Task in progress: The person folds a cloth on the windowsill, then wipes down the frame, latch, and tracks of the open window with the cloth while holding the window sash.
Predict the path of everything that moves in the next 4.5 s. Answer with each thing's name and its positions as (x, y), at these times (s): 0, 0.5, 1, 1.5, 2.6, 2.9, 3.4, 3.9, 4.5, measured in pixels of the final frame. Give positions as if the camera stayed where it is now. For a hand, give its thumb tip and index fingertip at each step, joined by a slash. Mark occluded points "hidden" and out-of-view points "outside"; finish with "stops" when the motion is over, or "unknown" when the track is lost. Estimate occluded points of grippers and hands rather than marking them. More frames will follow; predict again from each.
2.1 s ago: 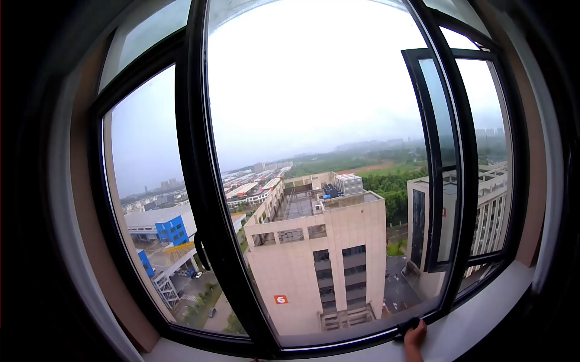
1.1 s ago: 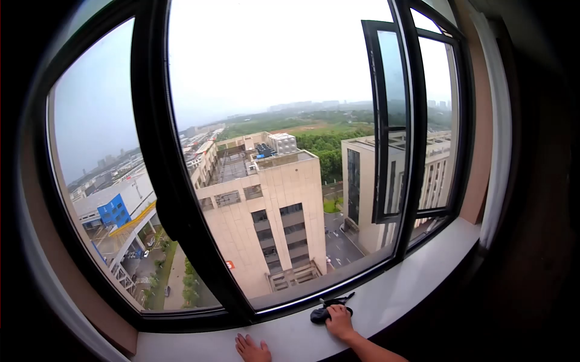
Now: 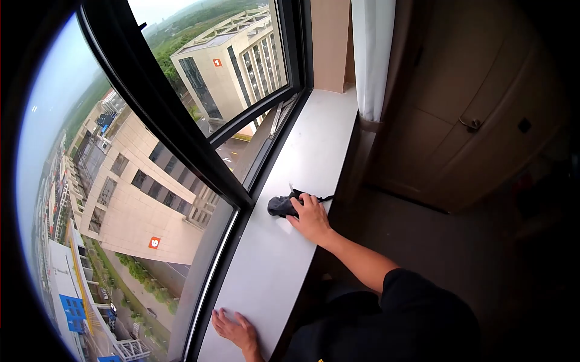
dark gray cleaning cloth: (288, 205) (299, 195) (263, 284) (264, 329) (300, 233) (305, 196) (315, 118) (317, 113) (320, 115)
left hand: (237, 316)/(221, 311) (238, 313)/(220, 310) (245, 316)/(227, 309) (255, 333)/(254, 328) (307, 230)/(287, 216) (310, 186)/(289, 173) (315, 111)/(305, 104) (300, 113)/(299, 112) (299, 114)/(296, 113)
right hand: (289, 219)/(292, 202) (296, 209)/(302, 192) (267, 294)/(268, 281) (275, 328)/(274, 316) (318, 240)/(314, 223) (317, 200)/(314, 182) (327, 123)/(327, 111) (337, 110)/(334, 104) (344, 110)/(342, 105)

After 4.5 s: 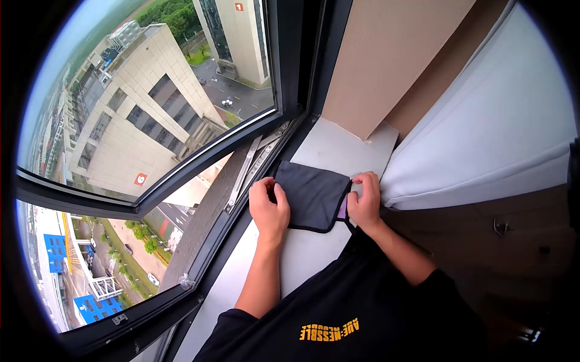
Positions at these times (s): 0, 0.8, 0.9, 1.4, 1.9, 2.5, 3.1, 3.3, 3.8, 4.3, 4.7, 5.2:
dark gray cleaning cloth: (312, 195) (315, 202) (317, 201) (315, 197) (334, 194) (323, 207) (320, 200) (321, 199) (324, 198) (323, 199) stops
left hand: (278, 185)/(273, 181) (285, 187)/(280, 183) (286, 188)/(280, 176) (280, 187)/(278, 171) (291, 192)/(291, 182) (281, 183)/(280, 179) (296, 193)/(290, 187) (308, 205)/(300, 193) (312, 212)/(304, 190) (310, 208)/(303, 191) (307, 199)/(307, 187) (311, 205)/(307, 183)
right hand: (356, 191)/(355, 184) (349, 190)/(352, 189) (353, 188)/(355, 182) (359, 190)/(359, 183) (374, 185)/(376, 171) (363, 183)/(364, 178) (342, 198)/(346, 184) (342, 210)/(345, 192) (350, 224)/(351, 216) (354, 221)/(355, 217) (333, 201)/(334, 188) (331, 199)/(332, 180)

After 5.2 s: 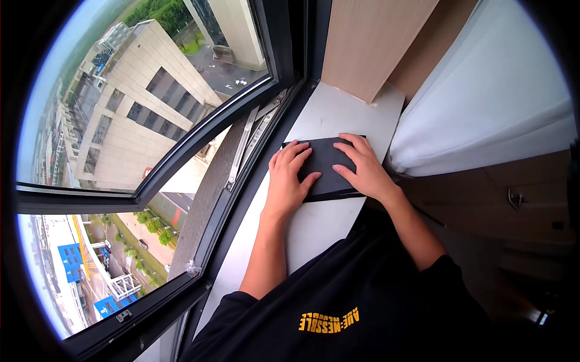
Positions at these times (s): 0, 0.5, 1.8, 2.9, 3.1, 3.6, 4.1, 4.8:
left hand: (316, 175)/(310, 150) (317, 175)/(312, 151) (315, 177)/(318, 163) (316, 176)/(314, 159) (315, 177)/(311, 167) (316, 177)/(312, 162) (317, 175)/(316, 159) (317, 177)/(310, 150)
right hand: (338, 167)/(337, 146) (339, 178)/(330, 159) (341, 179)/(333, 166) (342, 178)/(350, 172) (341, 178)/(342, 161) (340, 179)/(336, 151) (333, 184)/(329, 153) (325, 183)/(325, 164)

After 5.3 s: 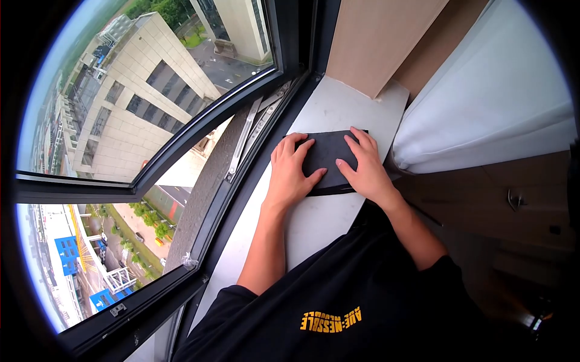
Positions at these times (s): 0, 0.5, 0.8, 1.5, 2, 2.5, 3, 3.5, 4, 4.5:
dark gray cleaning cloth: (327, 161) (329, 154) (325, 155) (328, 162) (331, 162) (332, 163) (338, 173) (339, 174) (341, 173) (344, 136)
left hand: (321, 172)/(313, 142) (321, 173)/(313, 142) (321, 174)/(313, 142) (320, 169)/(311, 140) (302, 154)/(291, 132) (300, 157)/(297, 150) (317, 165)/(307, 154) (317, 186)/(304, 186) (324, 178)/(313, 167) (342, 136)/(344, 140)
right hand: (340, 161)/(345, 137) (326, 171)/(322, 159) (327, 168)/(323, 161) (345, 154)/(352, 133) (365, 137)/(372, 134) (364, 144)/(367, 137) (367, 158)/(368, 151) (376, 173)/(378, 169) (361, 166)/(368, 155) (347, 149)/(347, 121)

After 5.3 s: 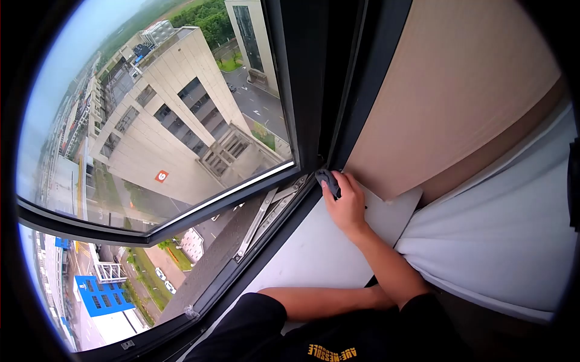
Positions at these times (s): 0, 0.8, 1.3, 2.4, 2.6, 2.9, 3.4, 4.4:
dark gray cleaning cloth: (329, 183) (317, 176) (322, 161) (305, 175) (306, 175) (308, 177) stops
left hand: (399, 301)/(405, 296) (389, 306)/(394, 305) (389, 307)/(393, 306) (302, 333)/(286, 333) (331, 331)/(308, 328) (308, 201)/(300, 188) (286, 188)/(285, 200) (278, 202)/(234, 194)
right hand: (325, 183)/(332, 172) (311, 173)/(318, 164) (312, 159)/(320, 151) (297, 175)/(306, 168) (297, 175)/(307, 168) (302, 176)/(311, 168) (304, 172)/(312, 163) (306, 170)/(313, 163)

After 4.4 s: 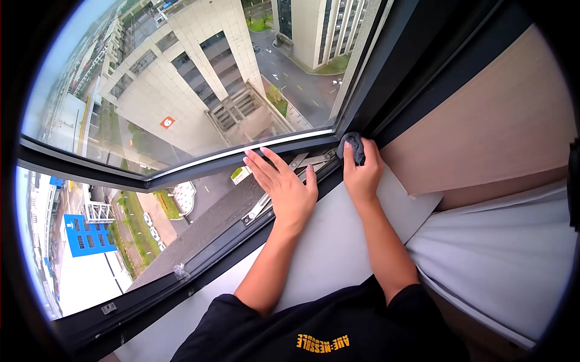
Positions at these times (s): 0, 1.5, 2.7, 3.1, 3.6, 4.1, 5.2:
left hand: (308, 168)/(263, 148) (310, 166)/(263, 147) (308, 167)/(262, 148) (297, 160)/(259, 149) (287, 154)/(265, 148) stops

